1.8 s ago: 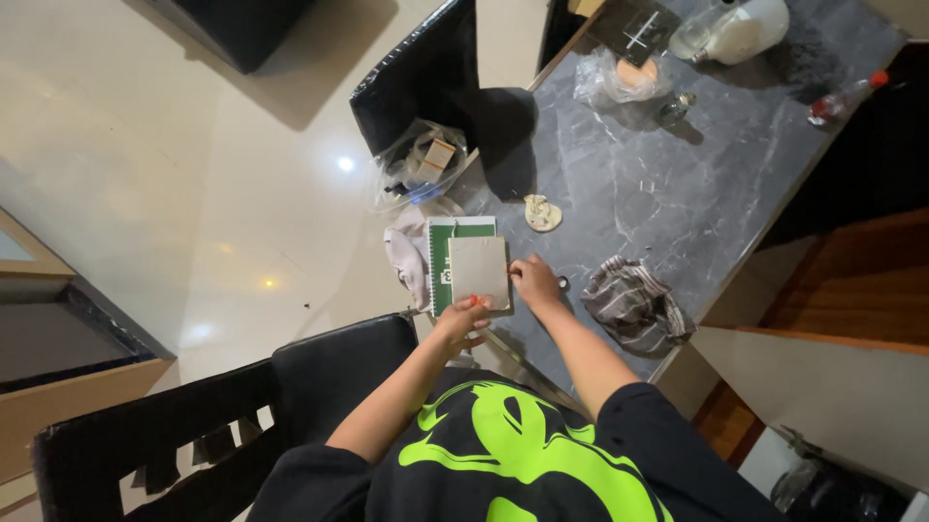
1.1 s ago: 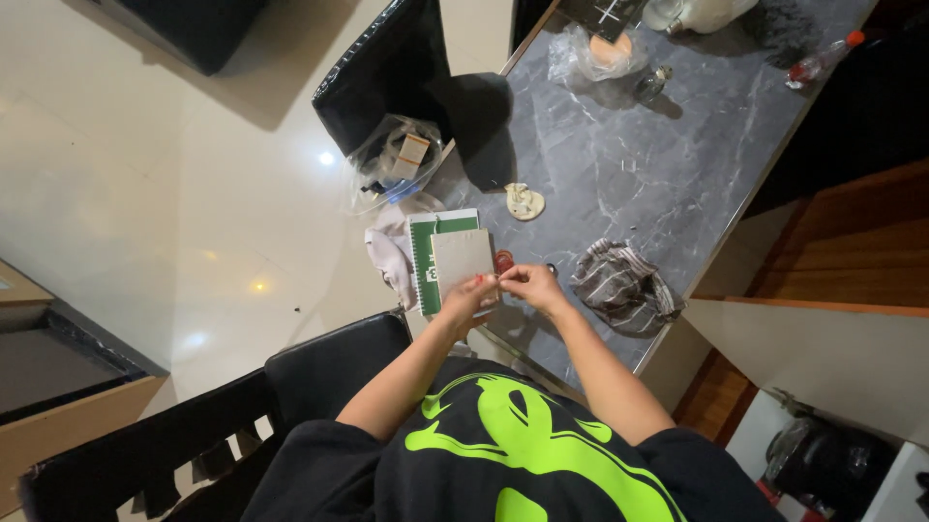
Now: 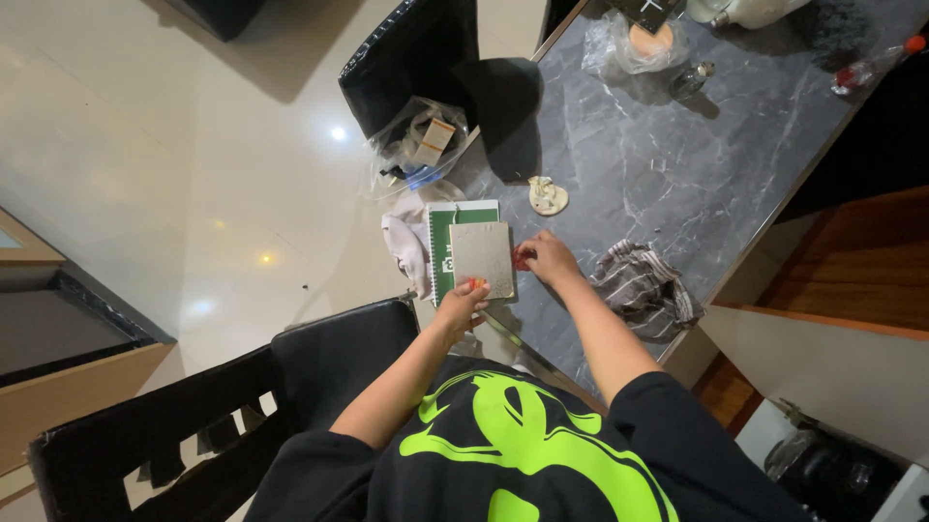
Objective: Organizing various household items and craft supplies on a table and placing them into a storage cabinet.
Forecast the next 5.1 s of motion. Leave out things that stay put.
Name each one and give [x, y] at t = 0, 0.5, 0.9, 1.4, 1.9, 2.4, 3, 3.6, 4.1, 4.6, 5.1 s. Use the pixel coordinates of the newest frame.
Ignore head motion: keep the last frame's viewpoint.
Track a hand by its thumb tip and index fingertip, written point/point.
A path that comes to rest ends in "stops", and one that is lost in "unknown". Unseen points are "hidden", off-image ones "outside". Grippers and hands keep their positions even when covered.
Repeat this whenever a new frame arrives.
bunch of red and orange rings: [476, 283] [477, 283] [489, 278] [513, 267] [509, 272] [483, 294] [484, 285] [487, 272] [523, 271] [542, 283] [547, 281]
red ring: [510, 257] [510, 257] [510, 257] [510, 257] [510, 257] [510, 257] [530, 260] [538, 269] [549, 299] hidden hidden
left hand: [488, 287]/[488, 287] [488, 287]/[489, 287] [498, 280]/[499, 283] [524, 273]/[526, 271] [513, 277]/[519, 275] [502, 300]/[502, 301] [499, 289]/[497, 293] [499, 275]/[498, 277] [522, 272]/[528, 271] [535, 281]/[543, 281] [551, 289]/[557, 287]
right hand: [527, 260]/[520, 251] [525, 254]/[527, 249] [533, 259]/[534, 251] [528, 272]/[525, 264] [521, 270]/[520, 266] [528, 266]/[527, 258] [532, 249]/[536, 248] [529, 264]/[530, 252] [537, 280]/[539, 265] [554, 289]/[559, 265] [560, 280]/[565, 265]

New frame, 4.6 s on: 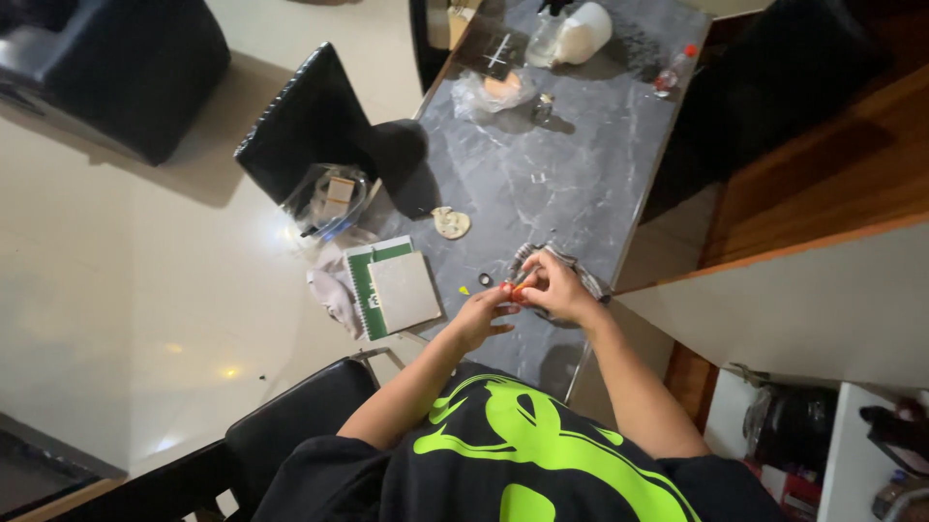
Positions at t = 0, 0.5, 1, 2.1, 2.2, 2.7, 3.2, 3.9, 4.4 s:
bunch of red and orange rings: [512, 291] [516, 288] [512, 278] [495, 273] [492, 274] [498, 283] [488, 296] [495, 274] [499, 276]
left hand: [507, 291]/[515, 291] [521, 295]/[527, 293] [514, 284]/[521, 280] [497, 277]/[506, 273] [494, 277]/[503, 273] [505, 284]/[506, 282] [499, 297]/[500, 297] [505, 274]/[508, 276] [510, 277]/[512, 277]
right hand: [523, 294]/[525, 271] [528, 285]/[531, 272] [528, 275]/[528, 270] [524, 276]/[525, 275] [530, 268]/[529, 269] [515, 288]/[511, 276] [522, 278]/[528, 278] [521, 275]/[527, 275] [519, 284]/[524, 284]

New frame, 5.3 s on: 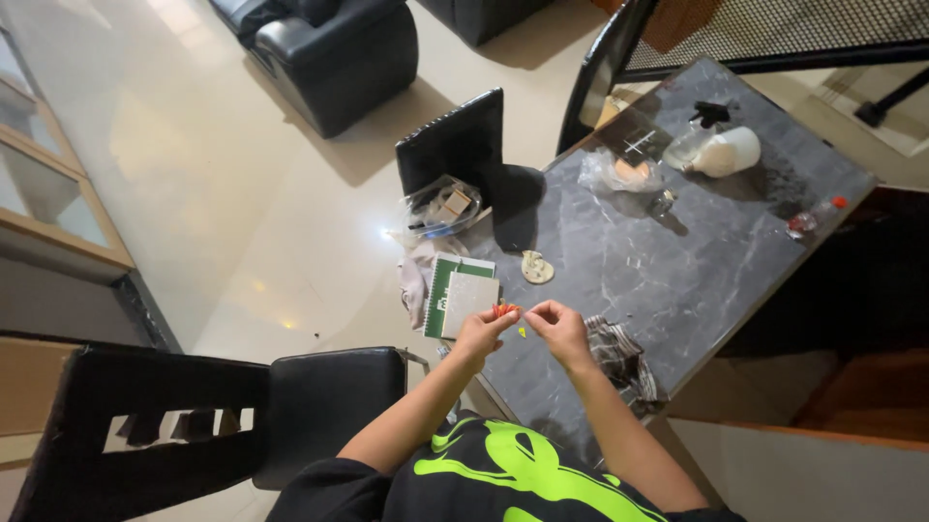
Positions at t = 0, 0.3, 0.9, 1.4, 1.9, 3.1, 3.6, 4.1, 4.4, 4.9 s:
bunch of red and orange rings: [505, 309] [506, 309] [507, 309] [507, 311] [515, 317] [521, 328] [527, 320] [516, 305] stops
left hand: [515, 313]/[517, 315] [515, 313]/[518, 317] [517, 313]/[518, 315] [517, 315]/[520, 316] [527, 319]/[529, 324] [513, 337]/[519, 340] [519, 328]/[527, 323] [511, 313]/[509, 305] stops
right hand: [526, 314]/[530, 316] [524, 317]/[524, 316] [538, 309]/[537, 311] [525, 329]/[520, 324] [532, 321]/[533, 316] [538, 332]/[537, 337] [543, 322]/[540, 327] [530, 309]/[526, 309] [525, 315]/[518, 315] [523, 317]/[519, 319]

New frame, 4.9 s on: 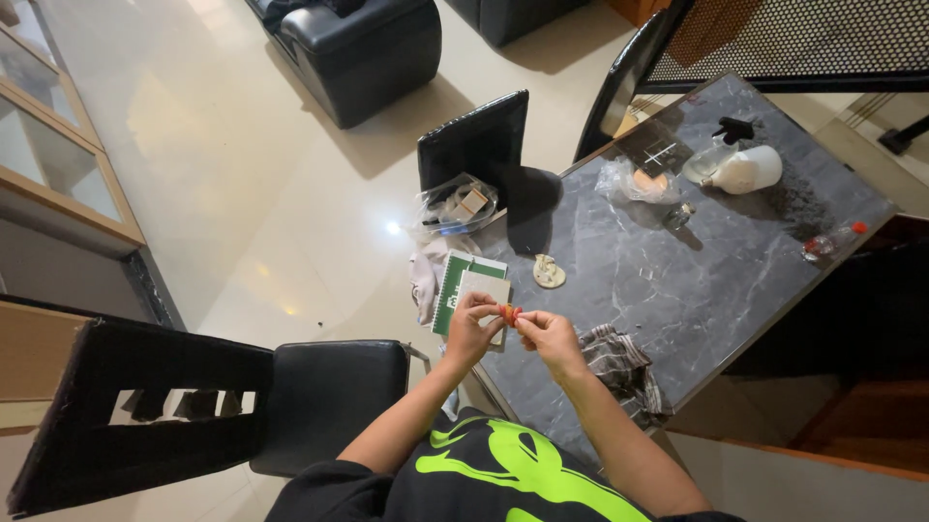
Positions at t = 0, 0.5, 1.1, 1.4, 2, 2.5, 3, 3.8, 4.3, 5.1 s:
bunch of red and orange rings: [509, 313] [509, 314] [517, 328] [505, 315] [507, 318] [512, 321] [514, 313] [515, 307] [516, 309] [528, 331]
left hand: [507, 320]/[503, 309] [502, 320]/[498, 312] [516, 325]/[512, 333] [500, 310]/[514, 304] [495, 305]/[510, 310] [504, 311]/[518, 313] [514, 323]/[517, 335] [487, 309]/[510, 313] [500, 311]/[519, 313] [534, 347]/[536, 321]
right hand: [518, 319]/[513, 322] [518, 325]/[512, 318] [523, 328]/[518, 323] [520, 312]/[511, 305] [534, 316]/[538, 313] [528, 323]/[524, 320] [525, 318]/[535, 315] [518, 320]/[532, 321] [525, 318]/[532, 316] [538, 335]/[552, 321]

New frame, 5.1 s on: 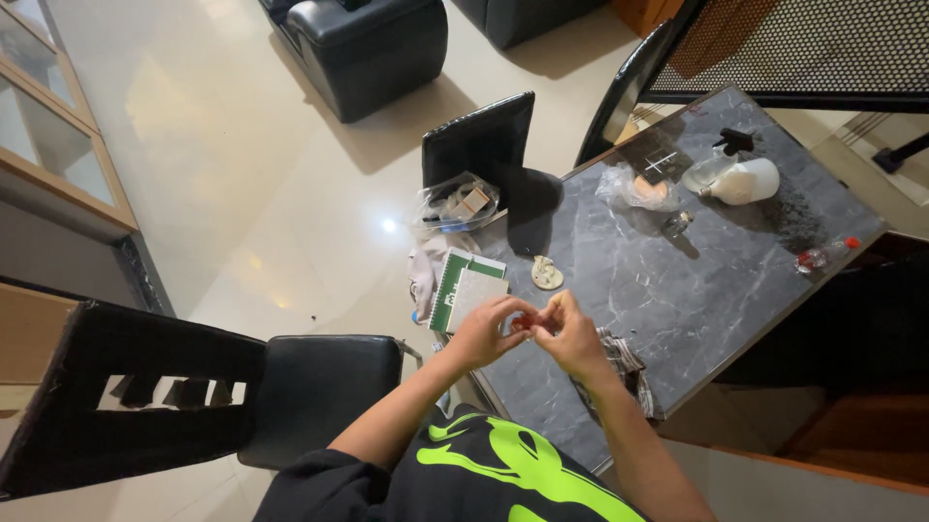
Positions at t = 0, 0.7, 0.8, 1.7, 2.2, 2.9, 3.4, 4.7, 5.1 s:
bunch of red and orange rings: [525, 322] [528, 308] [528, 307] [526, 316] [519, 320] [514, 314] [511, 310] [517, 305] [507, 321]
left hand: [531, 337]/[533, 312] [521, 324]/[528, 307] [521, 329]/[530, 307] [526, 319]/[519, 316] [522, 318]/[517, 311] [521, 322]/[516, 316] [506, 319]/[502, 316] [515, 319]/[508, 315] [494, 314]/[490, 317]
right hand: [535, 326]/[549, 312] [533, 310]/[552, 297] [532, 313]/[553, 297] [530, 314]/[541, 299] [531, 315]/[528, 311] [534, 318]/[533, 313] [518, 322]/[511, 320] [523, 315]/[520, 311] [522, 321]/[523, 317]

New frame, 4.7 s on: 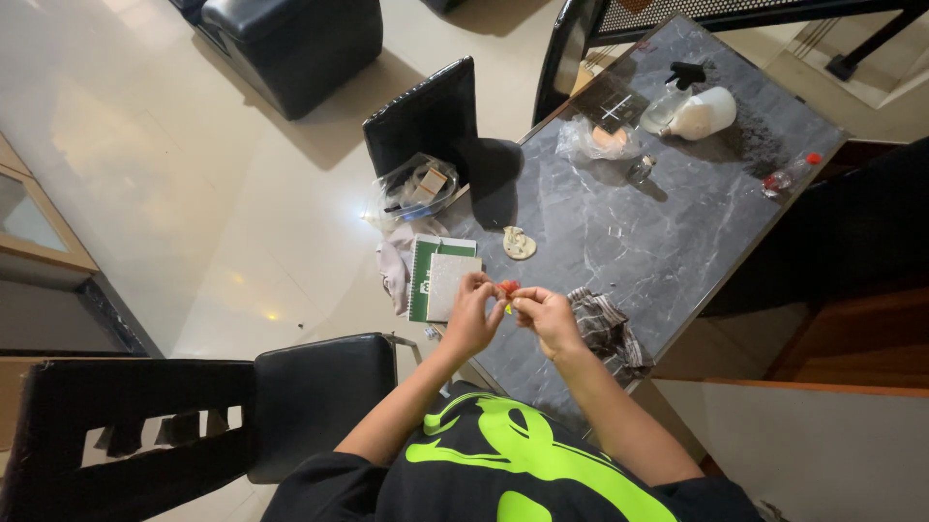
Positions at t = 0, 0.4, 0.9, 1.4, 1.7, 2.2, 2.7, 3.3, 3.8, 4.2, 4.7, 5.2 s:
bunch of red and orange rings: [508, 289] [501, 306] [499, 289] [503, 306] [505, 313] [508, 326] [506, 316] [509, 325] [508, 323] [499, 314] [502, 319] hidden
left hand: [506, 302]/[499, 299] [488, 299]/[485, 303] [499, 299]/[498, 311] [494, 300]/[489, 296] [494, 302]/[491, 298] [508, 309]/[508, 306] [502, 315]/[505, 305] [509, 314]/[505, 313] [510, 312]/[506, 309] [500, 299]/[496, 294] [472, 271]/[475, 273] [511, 322]/[509, 315]
right hand: [516, 298]/[513, 295] [515, 304]/[516, 300] [501, 302]/[506, 299] [498, 310]/[513, 296] [500, 310]/[514, 293] [514, 308]/[526, 287] [512, 313]/[521, 293] [516, 310]/[525, 289] [516, 305]/[524, 287] [500, 314]/[507, 285] [508, 325]/[502, 302] [500, 325]/[498, 306]

